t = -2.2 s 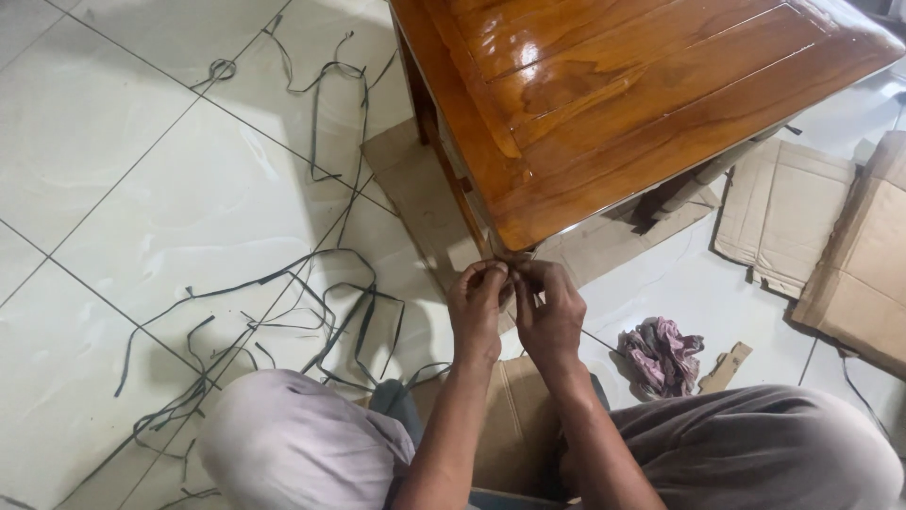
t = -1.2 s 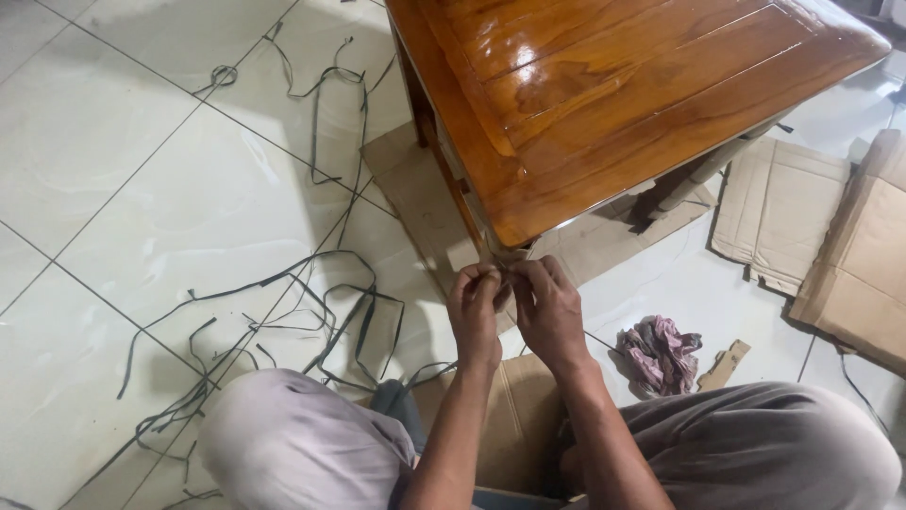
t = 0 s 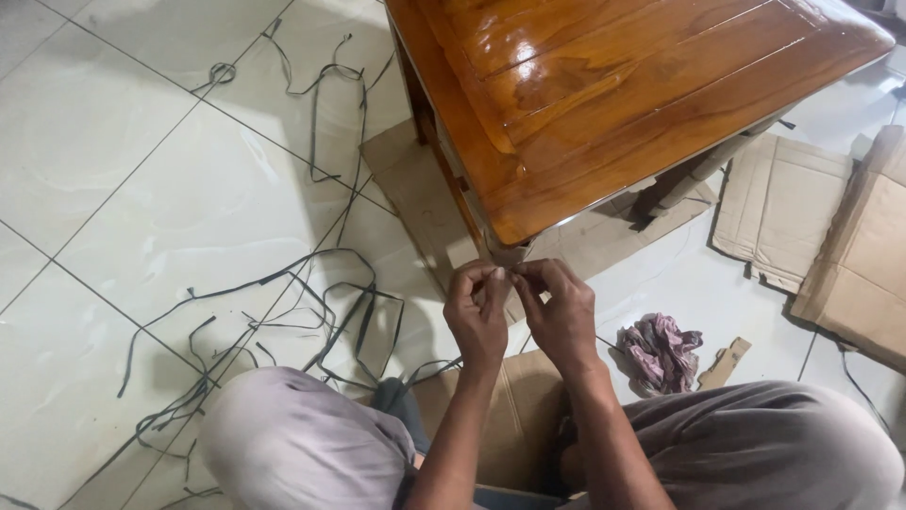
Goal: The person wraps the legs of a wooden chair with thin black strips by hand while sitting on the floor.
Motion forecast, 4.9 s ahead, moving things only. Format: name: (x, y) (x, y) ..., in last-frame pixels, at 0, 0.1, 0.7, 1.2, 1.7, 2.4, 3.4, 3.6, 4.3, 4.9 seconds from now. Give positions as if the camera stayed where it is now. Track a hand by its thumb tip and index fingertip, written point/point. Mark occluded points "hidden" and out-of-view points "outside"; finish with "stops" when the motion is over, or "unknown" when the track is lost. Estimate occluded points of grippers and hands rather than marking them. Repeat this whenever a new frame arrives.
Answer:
thin black strip: (508, 272) (509, 272) (515, 265) (516, 262) (504, 268) (508, 255) (505, 249) (504, 255) stops
left hand: (498, 269)/(498, 273) (495, 267)/(495, 270) (501, 264)/(503, 267) (497, 266)/(502, 266) (484, 263)/(487, 264) (484, 261)/(487, 259) (482, 247)/(486, 249) (480, 255)/(484, 258) (504, 265)/(502, 267) (498, 259)/(507, 252)
right hand: (513, 277)/(518, 275) (514, 276)/(519, 273) (527, 258)/(531, 259) (526, 267)/(524, 269) (506, 277)/(503, 279) (525, 262)/(524, 265) (526, 249)/(527, 251) (515, 259)/(514, 260) (507, 262)/(505, 262) (508, 263)/(506, 260)

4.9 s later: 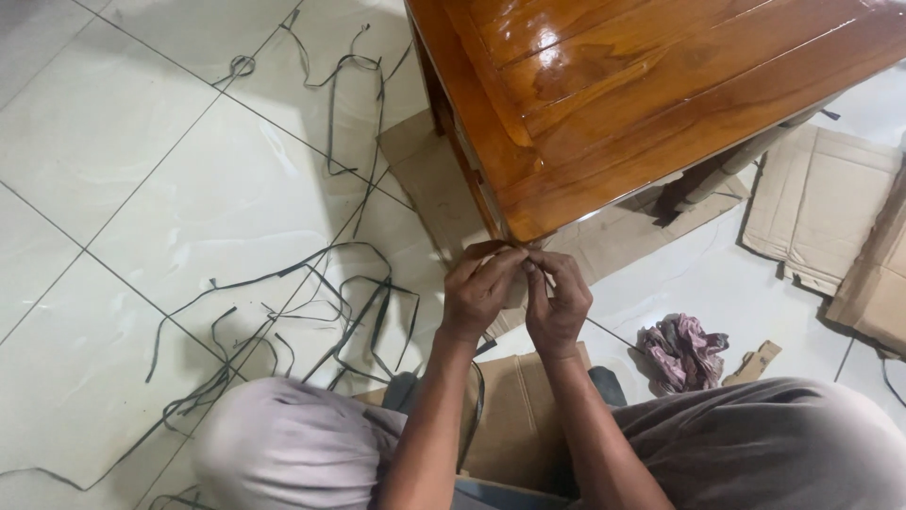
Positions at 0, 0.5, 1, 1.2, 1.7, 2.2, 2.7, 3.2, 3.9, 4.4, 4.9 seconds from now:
left hand: (518, 255)/(527, 249) (514, 253)/(525, 252) (517, 255)/(524, 254) (514, 255)/(523, 253) (515, 254)/(525, 250) (515, 254)/(515, 251) (514, 255)/(519, 250) (517, 252)/(516, 251) (510, 252)/(513, 250) (511, 255)/(508, 250) (519, 260)/(517, 260)
right hand: (528, 260)/(526, 257) (531, 261)/(545, 262) (529, 258)/(530, 257) (530, 261)/(527, 257) (530, 258)/(527, 257) (528, 261)/(526, 259) (527, 262)/(523, 258) (524, 263)/(522, 259) (532, 264)/(542, 258) stops

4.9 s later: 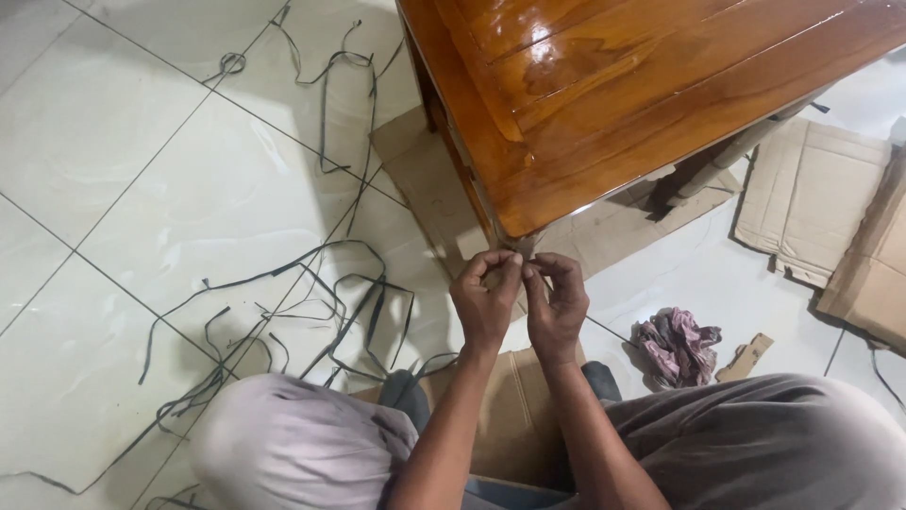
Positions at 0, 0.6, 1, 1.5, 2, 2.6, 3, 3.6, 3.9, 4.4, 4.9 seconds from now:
thin black strip: (524, 261) (526, 262) (525, 263) (524, 264) (529, 261) (491, 259) stops
left hand: (517, 259)/(515, 259) (523, 259)/(520, 256) (525, 261)/(521, 257) (522, 258)/(518, 254) (521, 259)/(516, 258) (548, 265)/(502, 222) (547, 274)/(510, 227) (541, 268)/(509, 228) (540, 263)/(499, 229) (533, 285)/(510, 249) (540, 275)/(511, 240)
right hand: (528, 270)/(539, 257) (528, 271)/(543, 255) (524, 273)/(539, 258) (521, 276)/(535, 262) (534, 270)/(543, 261) (511, 296)/(536, 259) (504, 297)/(515, 273) (504, 279)/(518, 278) (500, 276)/(512, 275) (502, 281)/(511, 287) (501, 289)/(508, 282)

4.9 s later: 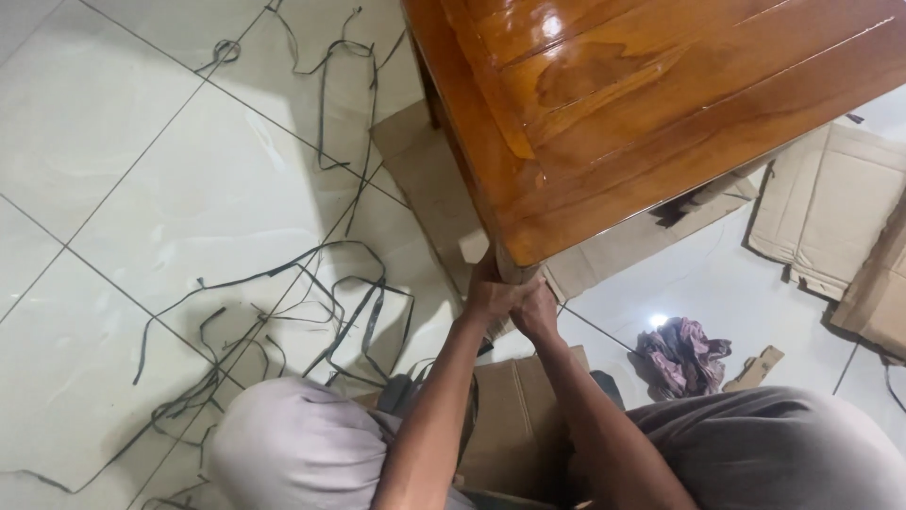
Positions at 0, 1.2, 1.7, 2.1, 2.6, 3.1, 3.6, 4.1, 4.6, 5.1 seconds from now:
left hand: (550, 284)/(520, 245) (532, 290)/(510, 256) (534, 296)/(485, 246) (512, 312)/(476, 267) (469, 335)/(461, 311) (430, 358)/(423, 339) (423, 355)/(423, 350) (387, 352)/(389, 349) (342, 380)/(339, 379) (301, 397)/(300, 400)
right hand: (508, 294)/(516, 286) (508, 309)/(527, 286) (507, 320)/(531, 286) (500, 343)/(511, 313) (475, 345)/(478, 337) (439, 355)/(440, 343) (434, 330)/(430, 321) (430, 342)/(429, 333) (432, 354)/(431, 345) (426, 380)/(419, 376)

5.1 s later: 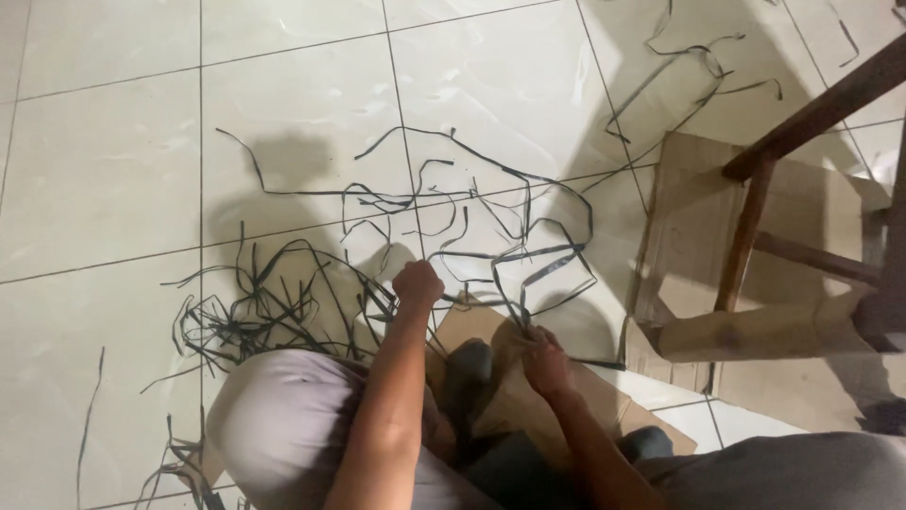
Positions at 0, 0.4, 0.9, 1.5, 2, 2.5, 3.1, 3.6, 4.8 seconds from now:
thin black strip: (357, 187) (357, 187) (357, 187) (357, 187) (367, 198) (506, 237) (577, 294) (525, 309) (500, 287)
left hand: (428, 279)/(423, 280) (412, 250)/(399, 239) (431, 256)/(431, 242) (412, 253)/(408, 236) (416, 243)/(414, 232) (522, 235)/(527, 228) (578, 281)/(572, 269) (513, 291)/(514, 282) (494, 156)/(501, 147)
right hand: (529, 351)/(525, 343) (506, 383)/(510, 346) (502, 381)/(515, 337) (501, 384)/(514, 341) (510, 383)/(519, 375) (524, 341)/(524, 327) (587, 313)/(575, 315) (560, 322)/(555, 329) (507, 304)/(510, 305)

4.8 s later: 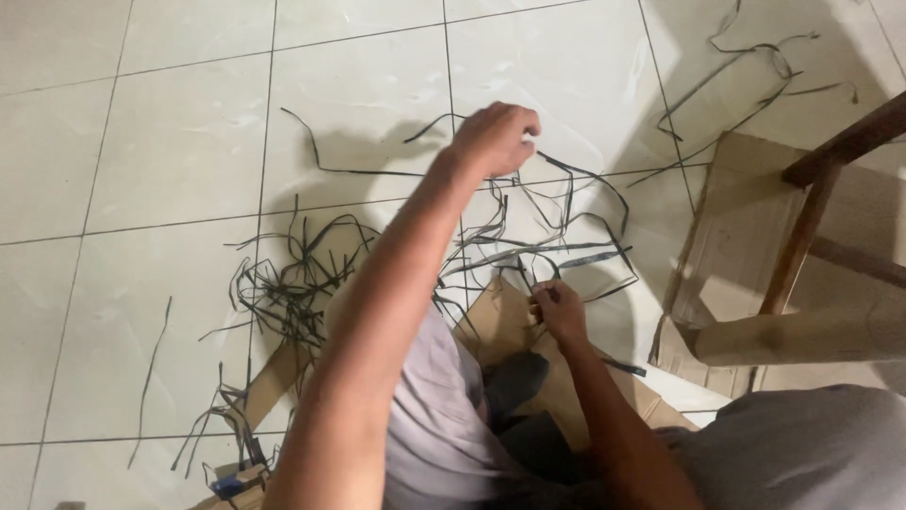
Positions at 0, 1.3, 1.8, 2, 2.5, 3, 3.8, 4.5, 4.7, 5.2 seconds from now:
thin black strip: hidden (419, 203) (445, 202) (446, 200) (607, 263) (716, 327) hidden hidden hidden (784, 363)
left hand: (527, 142)/(535, 134) (445, 271)/(439, 260) (441, 254)/(442, 248) (444, 236)/(446, 230) (600, 290)/(601, 273) (678, 331)/(686, 315) (788, 375)/(785, 329) (746, 375)/(766, 318) (779, 368)/(777, 319) (731, 330)/(723, 337)
right hand: (533, 289)/(536, 292) (545, 307)/(556, 306) (548, 311)/(558, 308) (552, 308)/(559, 305) (614, 269)/(620, 262) (736, 342)/(723, 352) (785, 359)/(774, 349) (773, 365)/(758, 360) (786, 371)/(770, 360) (788, 380)/(778, 377)

